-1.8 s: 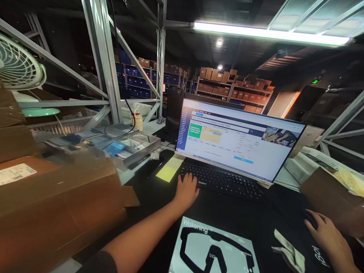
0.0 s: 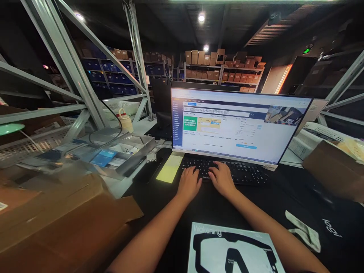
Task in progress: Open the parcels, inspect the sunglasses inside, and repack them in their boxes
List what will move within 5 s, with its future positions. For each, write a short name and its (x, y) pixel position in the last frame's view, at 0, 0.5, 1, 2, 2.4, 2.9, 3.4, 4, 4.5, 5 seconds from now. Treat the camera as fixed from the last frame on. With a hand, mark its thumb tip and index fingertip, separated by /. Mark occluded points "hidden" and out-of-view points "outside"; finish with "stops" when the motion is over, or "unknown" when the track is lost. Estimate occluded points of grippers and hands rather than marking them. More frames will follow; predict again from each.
right hand: (211, 172)/(209, 170) (213, 175)/(211, 167) (215, 172)/(213, 168) (227, 166)/(229, 165) (228, 166)/(228, 163) (216, 173)/(212, 169) (216, 174)/(213, 167) (210, 176)/(207, 174) (211, 172)/(209, 171) (220, 170)/(217, 165)

